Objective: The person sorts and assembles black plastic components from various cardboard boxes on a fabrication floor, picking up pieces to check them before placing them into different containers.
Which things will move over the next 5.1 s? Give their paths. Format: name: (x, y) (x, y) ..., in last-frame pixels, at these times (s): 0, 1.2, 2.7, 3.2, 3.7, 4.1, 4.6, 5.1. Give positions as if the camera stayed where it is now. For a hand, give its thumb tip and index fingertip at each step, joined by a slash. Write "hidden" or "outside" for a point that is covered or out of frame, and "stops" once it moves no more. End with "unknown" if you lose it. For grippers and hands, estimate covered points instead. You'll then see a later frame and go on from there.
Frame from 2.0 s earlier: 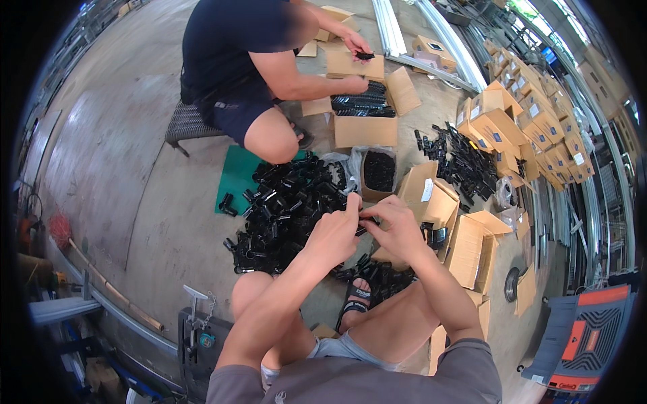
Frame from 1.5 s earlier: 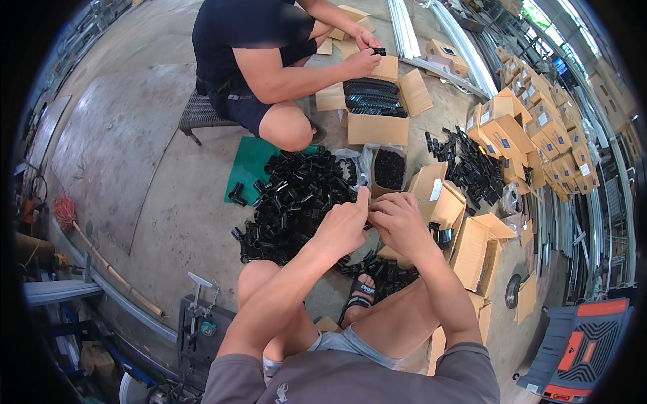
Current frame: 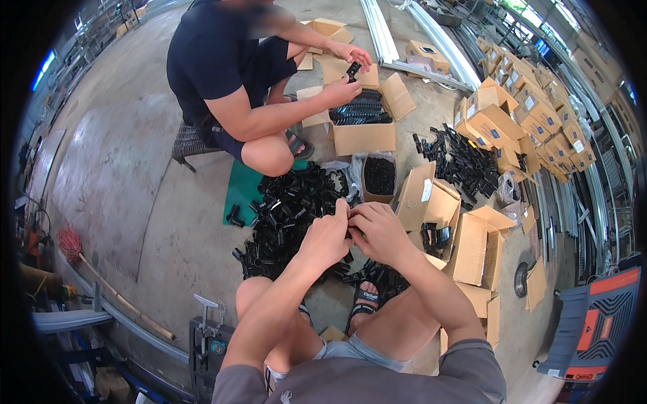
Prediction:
black pipe joint clamp: (350, 228) (277, 189) (348, 206) (353, 213) (364, 214) (363, 213) (367, 214) (369, 219)
small black bolt: hidden hidden (361, 199) (364, 213) hidden hidden hidden hidden
left hand: (347, 238)/(342, 214) (277, 195)/(271, 193) (351, 224)/(334, 205) (358, 230)/(340, 212) (364, 232)/(349, 214) stops
right hand: (353, 232)/(352, 224) (346, 184)/(344, 184) (363, 206)/(361, 197) (369, 217)/(368, 205) (378, 216)/(380, 211) (378, 218)/(380, 209) (378, 215)/(380, 210) (386, 208)/(382, 213)

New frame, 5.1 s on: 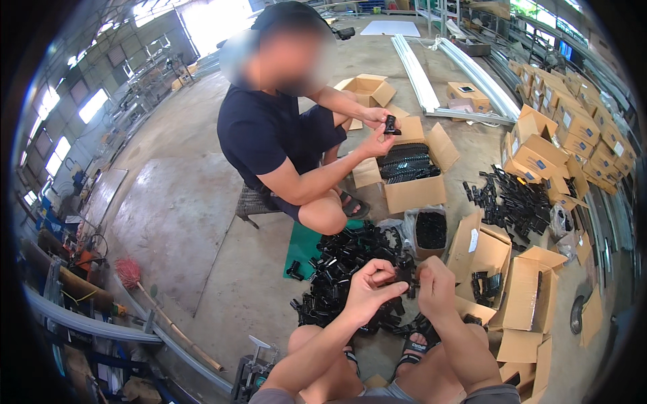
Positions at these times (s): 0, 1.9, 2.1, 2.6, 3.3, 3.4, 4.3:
black pipe joint clamp: hidden hidden hidden (476, 280) (391, 263) (391, 261) (400, 262)
left hand: (403, 286)/(393, 272) (406, 305)/(408, 285) (407, 308)/(409, 289) (419, 310)/(420, 281) (381, 266)/(379, 256) (366, 255)/(368, 248) (396, 270)/(386, 238)
right hand: (421, 265)/(419, 269) (463, 281)/(470, 282) (457, 278)/(466, 278) (479, 272)/(480, 267) (406, 254)/(399, 251) (416, 253)/(410, 250) (403, 282)/(412, 261)

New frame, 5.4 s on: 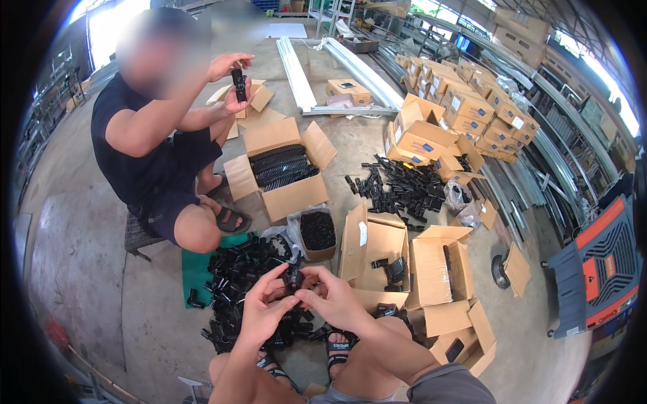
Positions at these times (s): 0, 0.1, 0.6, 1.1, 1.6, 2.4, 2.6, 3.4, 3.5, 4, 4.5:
black pipe joint clamp: (293, 278) (288, 285) (303, 289) (307, 290) (328, 335) (347, 364) (343, 368) (277, 354) (284, 351) (295, 300) (255, 291)
left hand: (297, 301)/(286, 265) (298, 307)/(287, 270) (310, 307)/(295, 268) (315, 315)/(304, 270) (328, 356)/(329, 316) (346, 374)/(354, 340) (346, 376)/(354, 346) (290, 370)/(283, 331) (294, 368)/(286, 326) (301, 321)/(300, 289) (260, 306)/(256, 276)
right hand: (296, 297)/(299, 277) (296, 293)/(297, 279) (310, 278)/(314, 276) (312, 285)/(312, 272) (335, 339)/(339, 318) (350, 366)/(365, 344) (347, 369)/(360, 346) (279, 352)/(272, 324) (284, 343)/(276, 318) (308, 284)/(305, 276) (320, 243)/(320, 241)

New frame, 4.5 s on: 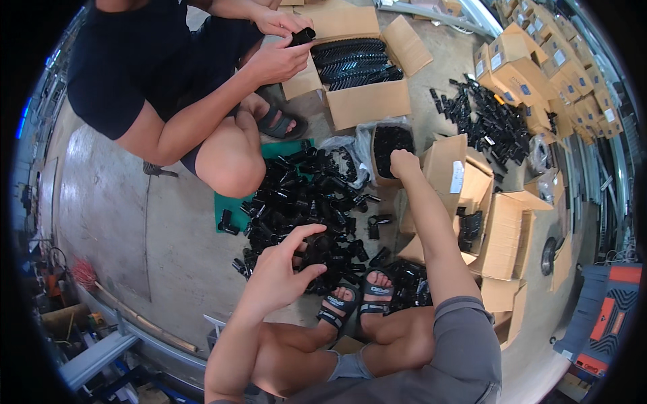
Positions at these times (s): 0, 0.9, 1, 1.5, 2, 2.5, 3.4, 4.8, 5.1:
black pipe joint clamp: (317, 248) (342, 247) (345, 248) (352, 268) (348, 261) (343, 251) (341, 254) (288, 219) (290, 217)
small black nut: hidden (396, 194) (393, 226) hidden hidden hidden hidden hidden hidden
left hand: (321, 270)/(321, 227) (332, 267)/(335, 213) (333, 268)/(335, 216) (342, 281)/(341, 232) (348, 276)/(336, 241) (341, 270)/(322, 237) (343, 269)/(331, 234) (289, 240)/(270, 229) (291, 235)/(273, 222)
right hand: (395, 166)/(395, 162) (402, 190)/(388, 187) (399, 221)/(385, 223) (356, 268)/(357, 260) (357, 272)/(351, 267) (373, 253)/(372, 238) (349, 261)/(350, 254) (338, 166)/(337, 163) (339, 166)/(339, 164)

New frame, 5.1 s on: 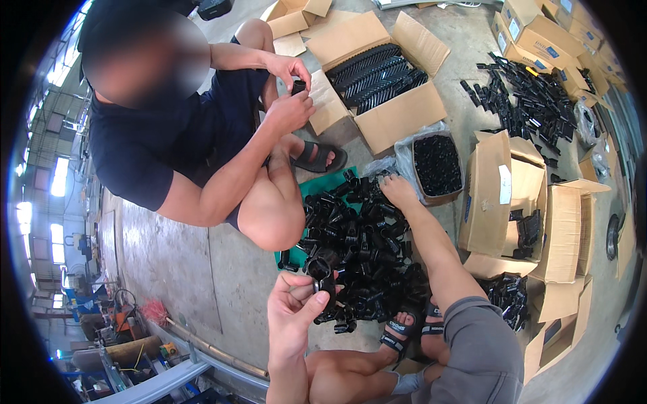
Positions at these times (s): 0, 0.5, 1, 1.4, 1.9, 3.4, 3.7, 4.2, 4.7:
black pipe joint clamp: (321, 275) (322, 275) (375, 321) (388, 336) (399, 314) (403, 316) (424, 309) (427, 318) (433, 333)
small black bolt: hidden (369, 191) (402, 335) (408, 339) hidden hidden hidden hidden hidden
left hand: (323, 293)/(307, 281) (321, 289)/(307, 278) (373, 338)/(358, 321) (390, 353)/(369, 340) (402, 338)/(379, 328) (404, 334)/(388, 321) (420, 331)/(402, 318) (424, 340)/(406, 323) (431, 351)/(413, 331)
right hand: (386, 188)/(386, 186) (373, 197)/(375, 190) (418, 345)/(416, 324) (419, 345)/(418, 334) (422, 326)/(425, 318) (425, 332)/(433, 319) (437, 314)/(441, 283) (445, 326)/(445, 299) (445, 346)/(447, 314)

